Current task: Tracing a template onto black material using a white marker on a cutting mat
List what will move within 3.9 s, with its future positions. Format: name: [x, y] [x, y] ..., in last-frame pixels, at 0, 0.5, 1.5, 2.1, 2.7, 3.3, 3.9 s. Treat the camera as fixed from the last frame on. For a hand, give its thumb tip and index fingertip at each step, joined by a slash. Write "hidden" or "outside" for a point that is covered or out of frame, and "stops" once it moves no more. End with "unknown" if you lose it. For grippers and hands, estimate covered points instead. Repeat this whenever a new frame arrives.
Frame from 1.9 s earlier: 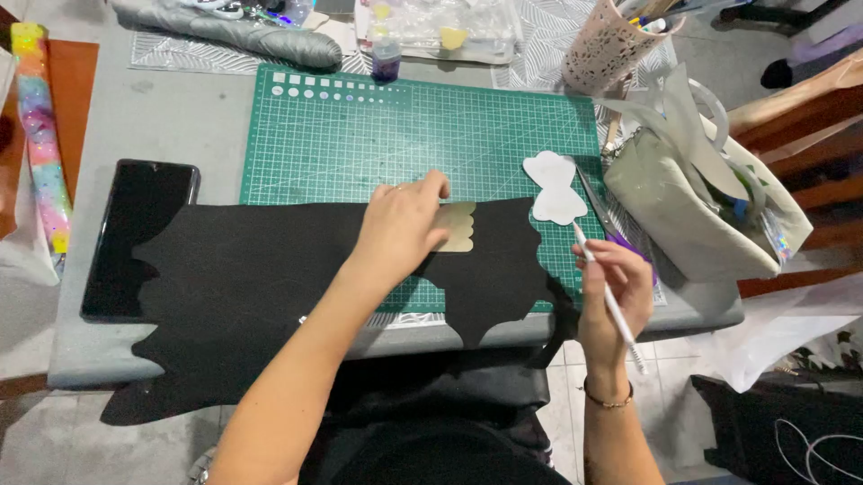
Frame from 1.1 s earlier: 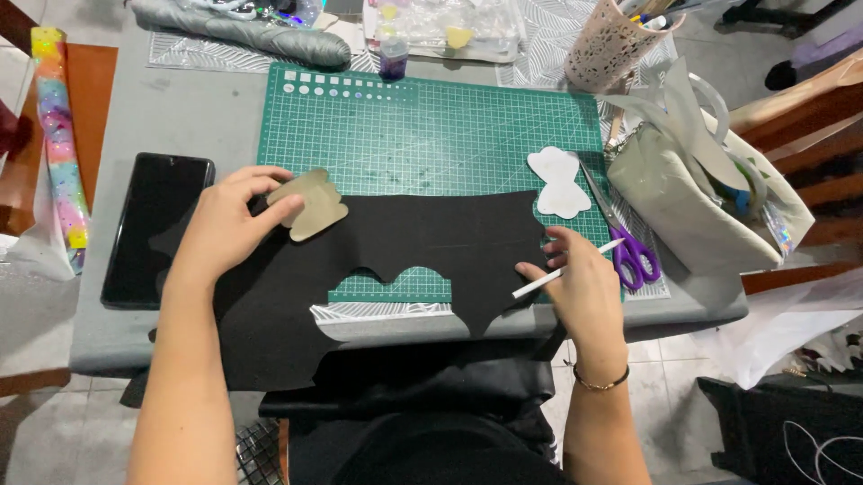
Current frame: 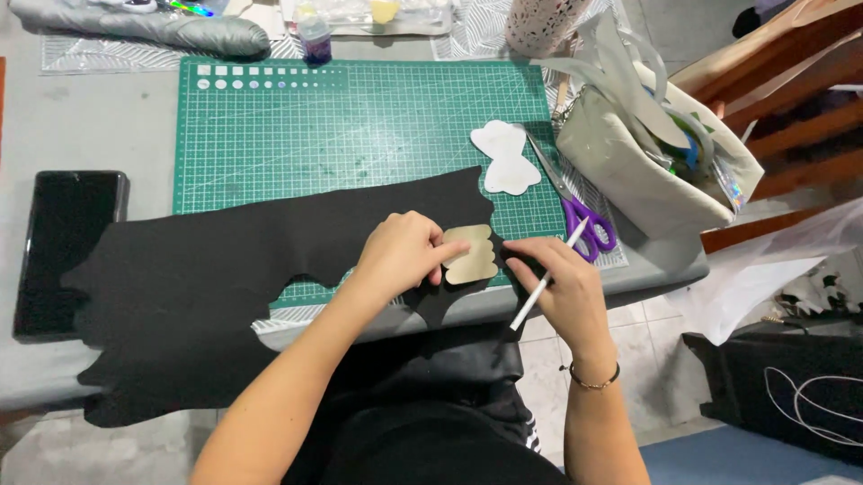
white marking pencil: [549, 275] [543, 271] [532, 260] [534, 254] [535, 252] [536, 251] [542, 251]
left hand: [465, 247]/[437, 269] [463, 237]/[442, 268] [448, 237]/[431, 265] stops
right hand: [507, 261]/[503, 248] [493, 276]/[493, 250] [484, 273]/[486, 232] [492, 266]/[488, 231] [496, 267]/[487, 232] [498, 265]/[489, 232] [507, 263]/[499, 221]

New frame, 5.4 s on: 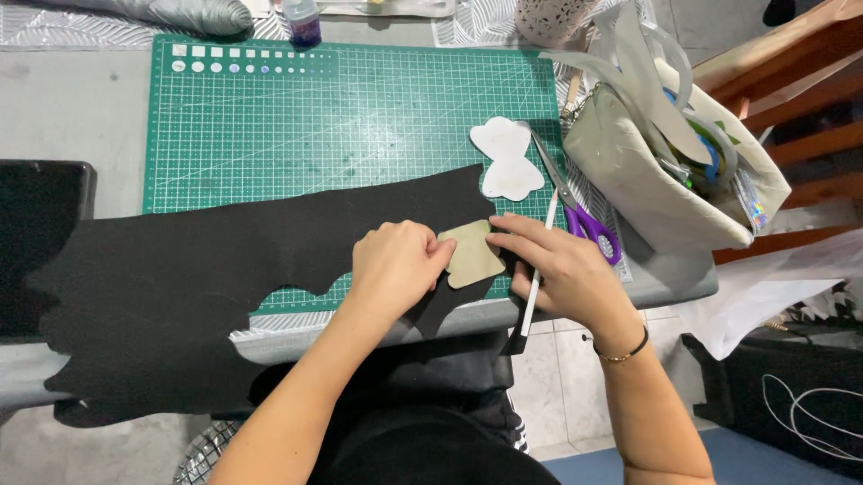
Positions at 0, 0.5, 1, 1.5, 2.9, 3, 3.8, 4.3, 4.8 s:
white marking pencil: [539, 263] [534, 261] [541, 260] [543, 260] [540, 262] [541, 262] [632, 214] [564, 212] [558, 217]
left hand: [450, 243]/[428, 277] [449, 243]/[427, 276] [448, 245]/[428, 277] [452, 244]/[430, 277] [461, 288]/[447, 258] [461, 290]/[447, 258] [475, 267]/[494, 243] stops
right hand: [516, 265]/[495, 244] [498, 262]/[487, 241] [522, 254]/[500, 227] [505, 261]/[491, 246] [499, 265]/[488, 248] [500, 266]/[489, 247] [577, 202]/[583, 196] [515, 207]/[535, 210] [512, 210]/[533, 216]

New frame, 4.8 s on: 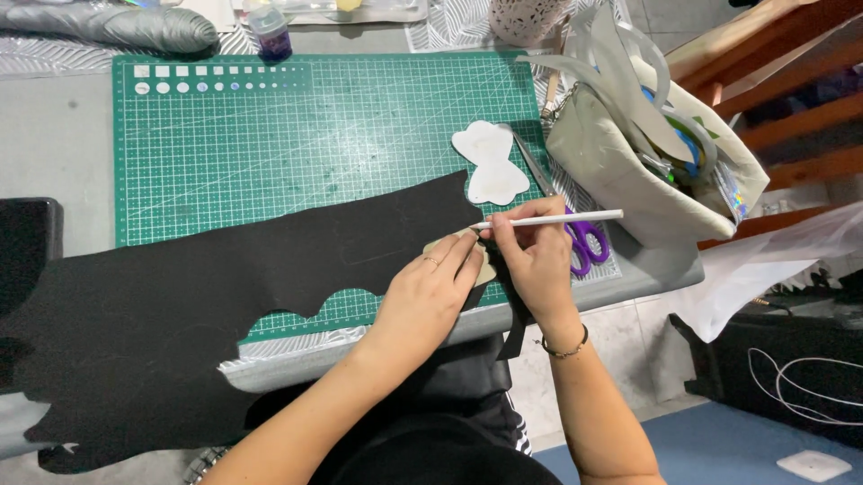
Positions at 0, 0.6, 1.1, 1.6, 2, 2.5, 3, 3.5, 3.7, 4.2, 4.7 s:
white marking pencil: [546, 220] [549, 228] [553, 230] [552, 232] [550, 233] [545, 233] [545, 232] [549, 235] [548, 238] [559, 237] [555, 241]

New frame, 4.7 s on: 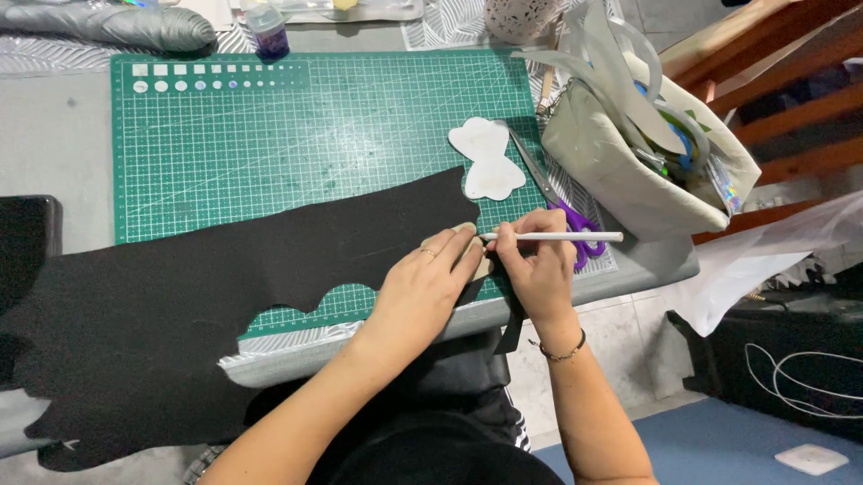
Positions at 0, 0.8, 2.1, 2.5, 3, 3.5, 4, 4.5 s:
right hand: [503, 224]/[522, 233] [510, 225]/[529, 238] [506, 223]/[526, 235] [499, 224]/[523, 234] [498, 225]/[521, 233] [512, 226]/[531, 238] [510, 232]/[529, 243] [514, 234]/[533, 248]

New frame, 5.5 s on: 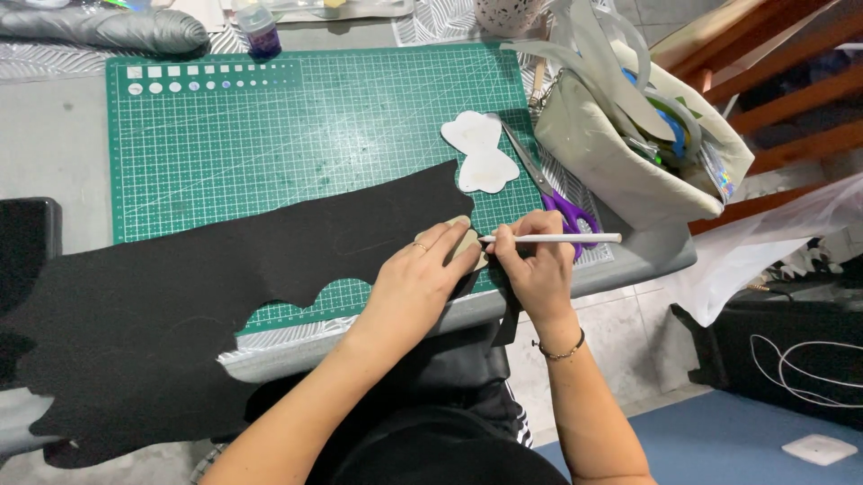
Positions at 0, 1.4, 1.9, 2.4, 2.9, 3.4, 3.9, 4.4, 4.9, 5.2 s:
white marking pencil: [549, 238] [559, 232] [558, 238] [558, 240] [553, 242] [557, 240] [555, 240] [582, 240] [513, 248] [508, 249]
left hand: [460, 263]/[477, 247] [443, 269]/[478, 254] [445, 266]/[480, 256] [446, 266]/[480, 254] [448, 267]/[481, 256] [447, 267]/[481, 256] [448, 267]/[480, 256] [443, 265]/[471, 259] [435, 277]/[460, 263] [442, 279]/[461, 264]
right hand: [504, 224]/[523, 236] [506, 231]/[527, 236] [509, 234]/[527, 242] [511, 238]/[531, 249] [504, 243]/[524, 252] [511, 237]/[530, 246] [505, 235]/[526, 242] [524, 230]/[544, 235] [465, 264]/[491, 256] [460, 268]/[484, 259]

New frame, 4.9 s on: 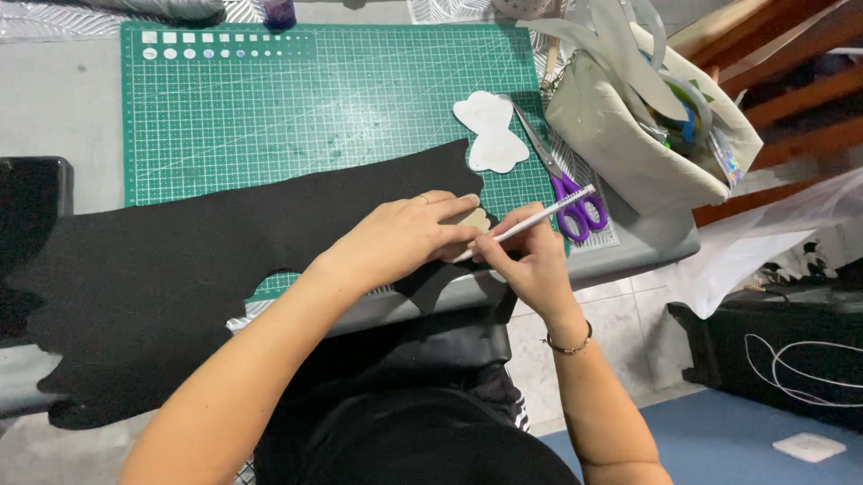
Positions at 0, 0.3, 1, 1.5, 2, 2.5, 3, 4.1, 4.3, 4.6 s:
white marking pencil: [523, 225] [518, 226] [539, 209] [561, 203] [524, 228] [551, 210] [602, 208] [488, 157] [481, 163] [480, 165]
left hand: [445, 252]/[470, 239] [451, 254]/[470, 240] [446, 246]/[477, 235] [453, 244]/[483, 237] [454, 250]/[468, 243] [450, 249]/[480, 238] [450, 244]/[483, 238] [525, 291]/[485, 226] [520, 290]/[482, 227] [517, 291]/[481, 229]
right hand: [475, 240]/[501, 233] [470, 243]/[494, 236] [500, 221]/[523, 219] [517, 212]/[539, 214] [477, 242]/[503, 235] [506, 217]/[531, 219] [556, 196]/[568, 196] [452, 190]/[461, 175] [440, 189]/[458, 179] [438, 189]/[456, 181]

